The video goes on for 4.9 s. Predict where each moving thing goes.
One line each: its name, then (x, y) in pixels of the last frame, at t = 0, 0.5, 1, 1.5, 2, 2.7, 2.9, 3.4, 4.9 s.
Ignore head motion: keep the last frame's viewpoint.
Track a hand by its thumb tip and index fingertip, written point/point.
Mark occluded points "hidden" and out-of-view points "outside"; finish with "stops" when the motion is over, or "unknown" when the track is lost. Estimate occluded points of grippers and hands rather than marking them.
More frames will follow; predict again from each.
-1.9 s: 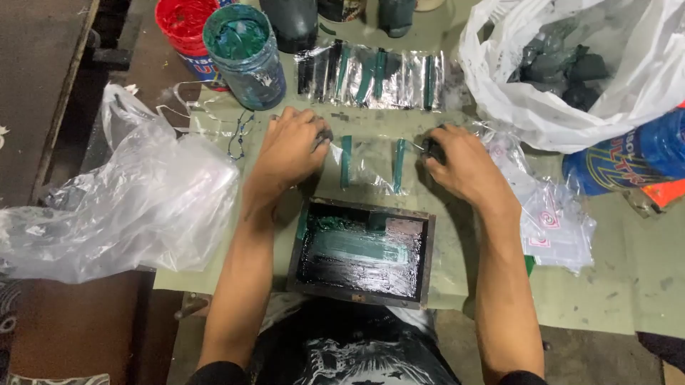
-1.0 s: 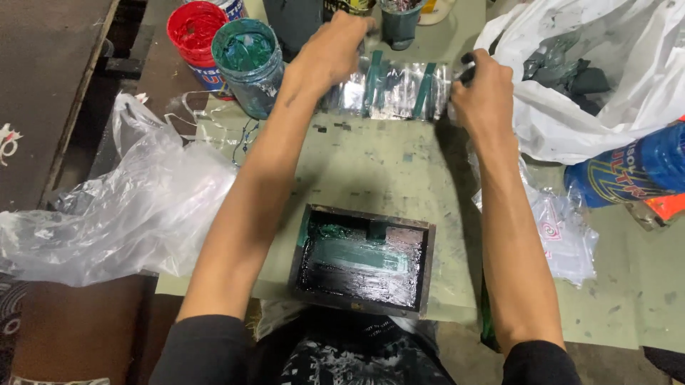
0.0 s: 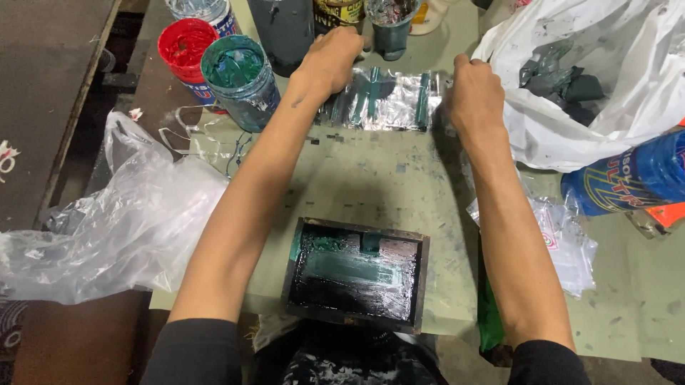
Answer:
clear plastic sheet with two green stripes: (398, 99) (396, 100) (397, 101) (411, 107) stops
blank clear plastic sheet: hidden hidden hidden hidden hidden (553, 210) (580, 200) (600, 121) (496, 73)
clear packet of plastic bags with red labels: (557, 241) (557, 241) (557, 241) (557, 241) (557, 241) (573, 241) (583, 239) (564, 227) (559, 225)
left hand: (334, 61)/(360, 49) (350, 65)/(376, 44) (384, 70)/(398, 40) (385, 41)/(404, 59) (523, 161)/(531, 152) (538, 187)/(585, 163) (578, 175)/(623, 133) (590, 96)/(585, 66) (500, 55)/(481, 37)
right hand: (446, 74)/(461, 77) (466, 87)/(458, 78) (435, 72)/(451, 64) (473, 71)/(473, 61) (649, 196)/(640, 165) (643, 242)/(650, 234) (652, 246)/(668, 227) (681, 205)/(671, 178) (584, 177)/(601, 157)

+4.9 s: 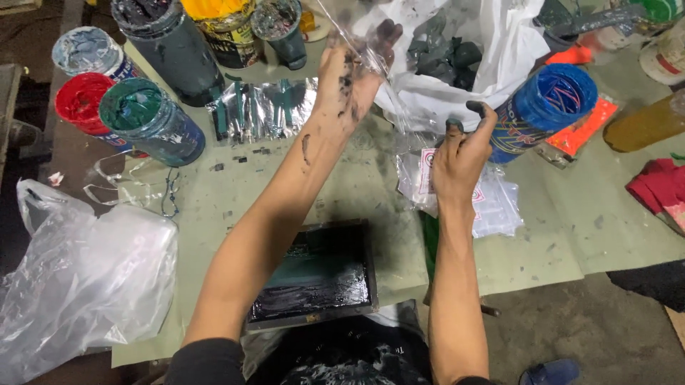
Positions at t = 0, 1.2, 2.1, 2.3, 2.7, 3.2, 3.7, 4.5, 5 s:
blank clear plastic sheet: (369, 59) (383, 78) (323, 90) (320, 90) (315, 112) (285, 113) (294, 162) (287, 166) (286, 175)
clear packet of plastic bags with red labels: (433, 173) (431, 175) (440, 178) (434, 180) (421, 194) stops
left hand: (363, 43)/(348, 31) (414, 51)/(339, 40) (308, 80)/(285, 6) (305, 80)/(288, 12) (302, 104)/(295, 33) (249, 114)/(227, 35) (249, 178)/(229, 132) (234, 182)/(215, 143) (227, 186)/(208, 150)
right hand: (461, 129)/(467, 108) (459, 138)/(473, 119) (486, 146)/(506, 113) (472, 129)/(485, 110) (456, 111)/(463, 101) (336, 95)/(317, 91) (336, 126)/(334, 119) stops

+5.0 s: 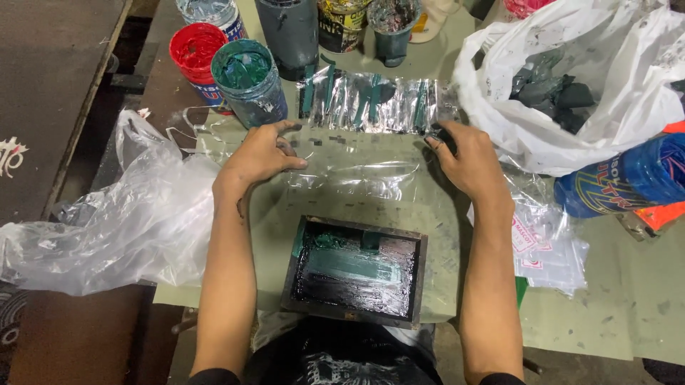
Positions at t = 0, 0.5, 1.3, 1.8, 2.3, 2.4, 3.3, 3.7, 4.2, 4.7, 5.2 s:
blank clear plastic sheet: (366, 171) (363, 173) (366, 178) (370, 181) (364, 184) (365, 183) (369, 187) (370, 190) (369, 190) (372, 191) (367, 188)
left hand: (309, 166)/(297, 127) (333, 162)/(330, 146) (328, 164)/(328, 144) (321, 179)/(321, 159) (315, 175)/(321, 144) (315, 175)/(322, 140) (344, 164)/(342, 143) (362, 184)/(360, 146) (352, 184)/(352, 144) (344, 183)/(344, 145) (345, 189)/(344, 152)
right hand: (431, 135)/(435, 127) (401, 169)/(391, 150) (420, 154)/(416, 134) (422, 151)/(412, 136) (420, 165)/(406, 153) (420, 167)/(406, 154) (389, 135)/(392, 113) (375, 160)/(395, 113) (381, 162)/(403, 114) (401, 163)/(426, 120) (388, 172)/(396, 128)

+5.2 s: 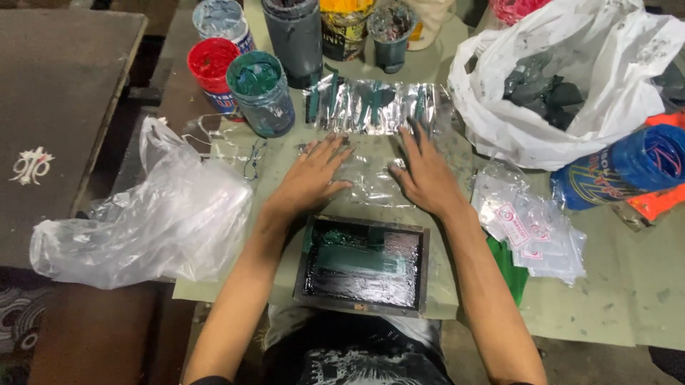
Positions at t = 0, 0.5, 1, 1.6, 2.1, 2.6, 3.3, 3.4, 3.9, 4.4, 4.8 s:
blank clear plastic sheet: (374, 176) (359, 181) (356, 179) (356, 179) (356, 179) (356, 179) (356, 179) hidden hidden hidden hidden
wooden screen printing frame: (363, 265) (363, 265) (363, 265) (363, 265) (360, 266) (367, 260) (376, 233) (380, 198) (382, 141) (374, 148) (364, 141)
small green ink-covered squeegee: (376, 235) (376, 235) (376, 235) (375, 234) (383, 233) (371, 218) (394, 194) (408, 169) (420, 131) (408, 141) (420, 126)
left hand: (352, 186)/(350, 153) (340, 168)/(344, 143) (274, 146)/(314, 131) (295, 148)/(322, 148) (323, 195)/(324, 186) (377, 149)/(382, 132) (328, 97)/(333, 83) (282, 75)/(292, 68) (342, 138)/(327, 115) (340, 155)/(332, 128) (327, 146)/(315, 121)
right hand: (391, 169)/(398, 127) (397, 168)/(403, 125) (385, 218)/(371, 208) (378, 250)/(370, 230) (394, 235)/(382, 221) (366, 230)/(355, 212) (402, 203)/(386, 196) (413, 182)/(406, 178) (424, 145)/(427, 141) (410, 145)/(414, 135) (411, 129)/(416, 123)

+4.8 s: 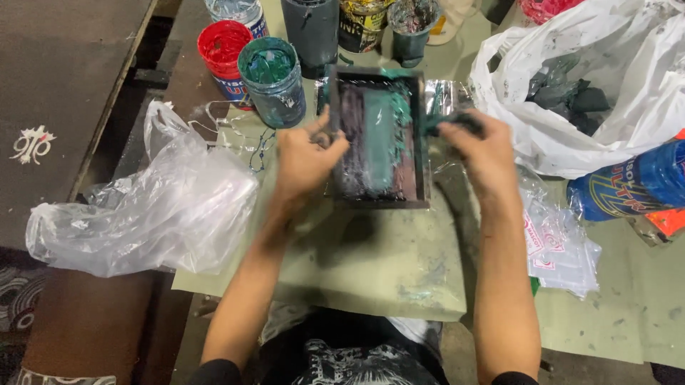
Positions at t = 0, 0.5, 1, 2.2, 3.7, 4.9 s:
blank clear plastic sheet: hidden (382, 197) (401, 198) (412, 188) (421, 185) (416, 181)
wooden screen printing frame: (378, 137) (324, 104) (331, 111) (331, 113) (345, 123) (340, 129)
small green ink-covered squeegee: (439, 125) (424, 136) (412, 144) (410, 158) (419, 176) hidden
left hand: (340, 141)/(328, 113) (266, 100)/(263, 76) (274, 110)/(264, 91) (274, 106)/(264, 87) (293, 113)/(285, 96) (286, 122)/(281, 104)
right hand: (431, 128)/(436, 122) (370, 161)/(375, 123) (413, 149)/(408, 130) (409, 170)/(401, 155) (427, 189)/(421, 177) (404, 197)/(395, 182)

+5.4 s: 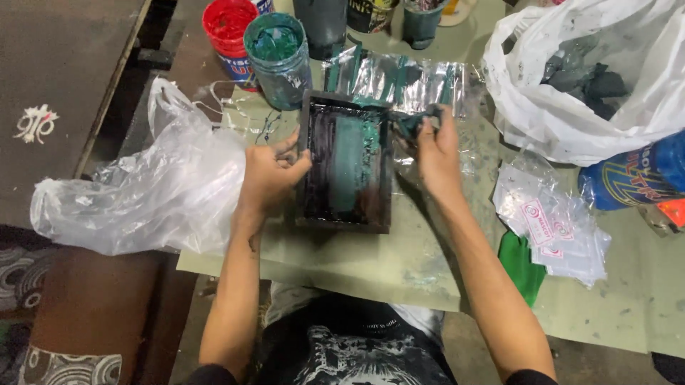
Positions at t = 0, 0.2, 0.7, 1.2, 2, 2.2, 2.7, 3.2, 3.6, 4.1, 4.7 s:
wooden screen printing frame: (345, 163) (335, 163) (318, 165) (321, 166) (366, 132) (348, 144) (320, 164) (316, 164) stops
small green ink-covered squeegee: (411, 124) (395, 118) (378, 117) (379, 120) (442, 97) (420, 105) (375, 124) (368, 127) (359, 118) (328, 113) hidden
left hand: (310, 160)/(301, 142) (300, 158)/(291, 147) (280, 151)/(277, 147) (282, 155)/(278, 152) (334, 112)/(320, 106) (326, 123)/(311, 113) (286, 156)/(278, 150) (282, 155)/(277, 152) (288, 153)/(272, 143) (288, 145)/(278, 134) (288, 135)/(277, 135)
right hand: (426, 120)/(424, 109) (404, 117)/(398, 110) (390, 114)/(386, 106) (392, 118)/(388, 108) (460, 99)/(471, 79) (425, 104)/(441, 89) (387, 126)/(383, 114) (373, 128)/(368, 122) (352, 122)/(351, 114) (329, 126)/(323, 125) (324, 133)/(320, 130)

